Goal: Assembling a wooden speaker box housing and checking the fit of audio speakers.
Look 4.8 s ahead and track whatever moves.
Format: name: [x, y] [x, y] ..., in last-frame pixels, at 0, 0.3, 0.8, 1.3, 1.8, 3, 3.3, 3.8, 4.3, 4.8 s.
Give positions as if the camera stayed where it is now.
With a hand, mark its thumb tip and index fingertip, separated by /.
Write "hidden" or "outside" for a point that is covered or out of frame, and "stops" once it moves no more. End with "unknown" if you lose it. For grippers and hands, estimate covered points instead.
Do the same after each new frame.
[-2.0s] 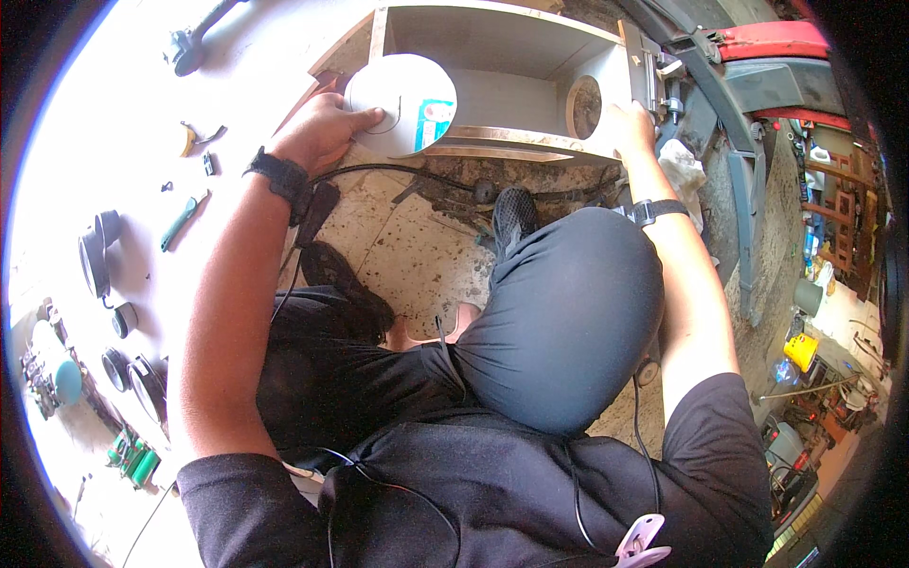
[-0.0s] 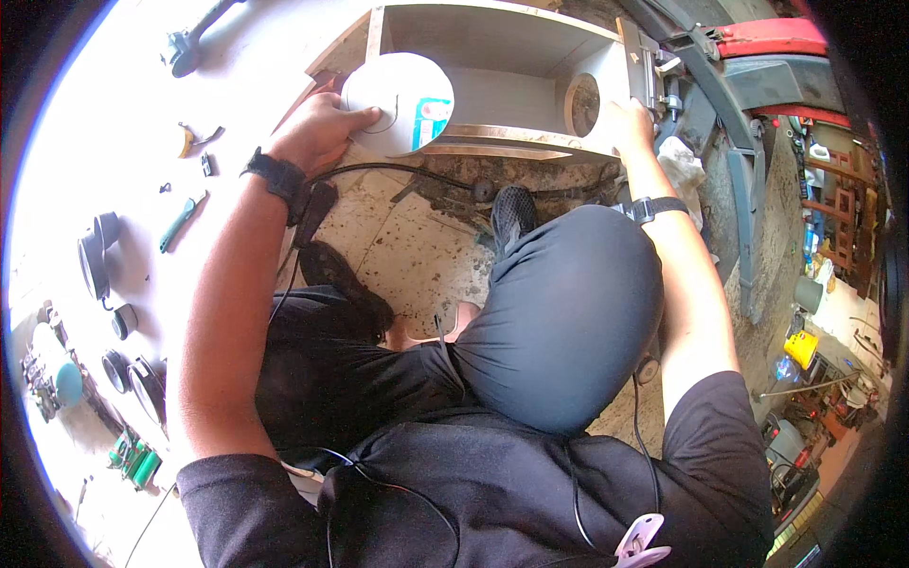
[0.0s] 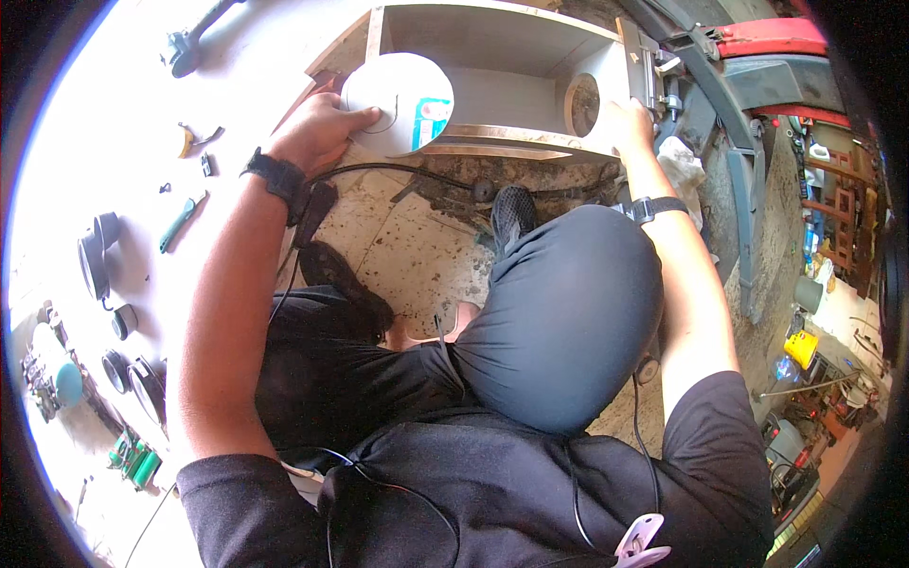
round white cutout disc with teal label: [398, 104] [401, 102] [388, 105] [385, 106] [387, 106] [389, 61] [393, 45] [390, 27] [444, 21] [324, 102]
left hand: [378, 109]/[364, 118] [383, 111]/[369, 116] [368, 109]/[359, 116] [361, 115]/[358, 117] [366, 112]/[364, 114] [404, 94]/[370, 11] [405, 73]/[383, 1] [407, 52]/outside [459, 49]/outside [329, 144]/[332, 49]

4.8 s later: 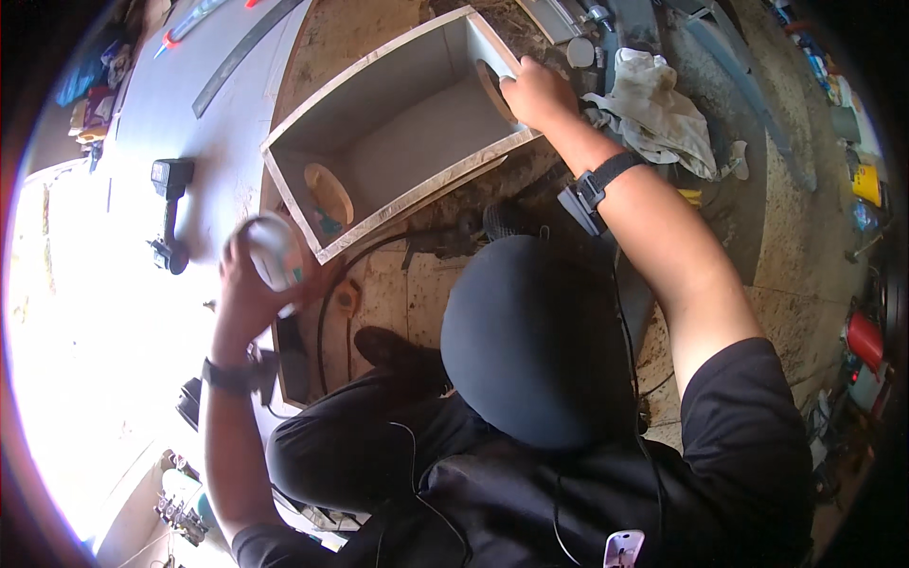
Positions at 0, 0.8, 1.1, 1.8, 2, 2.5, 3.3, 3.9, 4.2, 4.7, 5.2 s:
round white cutout disc with teal label: [276, 260] [402, 295] [410, 290] stops
wooden speaker box housing: [401, 133] [399, 136] [403, 135] [428, 133] [420, 136] [423, 144] [434, 129] stops
left hand: [301, 285]/[253, 219] [423, 314]/[395, 264] [387, 240]/[362, 210] [381, 207]/[370, 190] [382, 195]/[373, 180] [410, 226]/[390, 214] [424, 223]/[406, 205] [340, 194]/[339, 199] [334, 197]/[331, 206] stops
right hand: [506, 80]/[521, 74] [507, 80]/[521, 73] [508, 79]/[522, 72] [513, 64]/[518, 54] [504, 52]/[503, 41] [539, 89]/[540, 66] [541, 96]/[551, 81] [535, 87]/[551, 84] stops

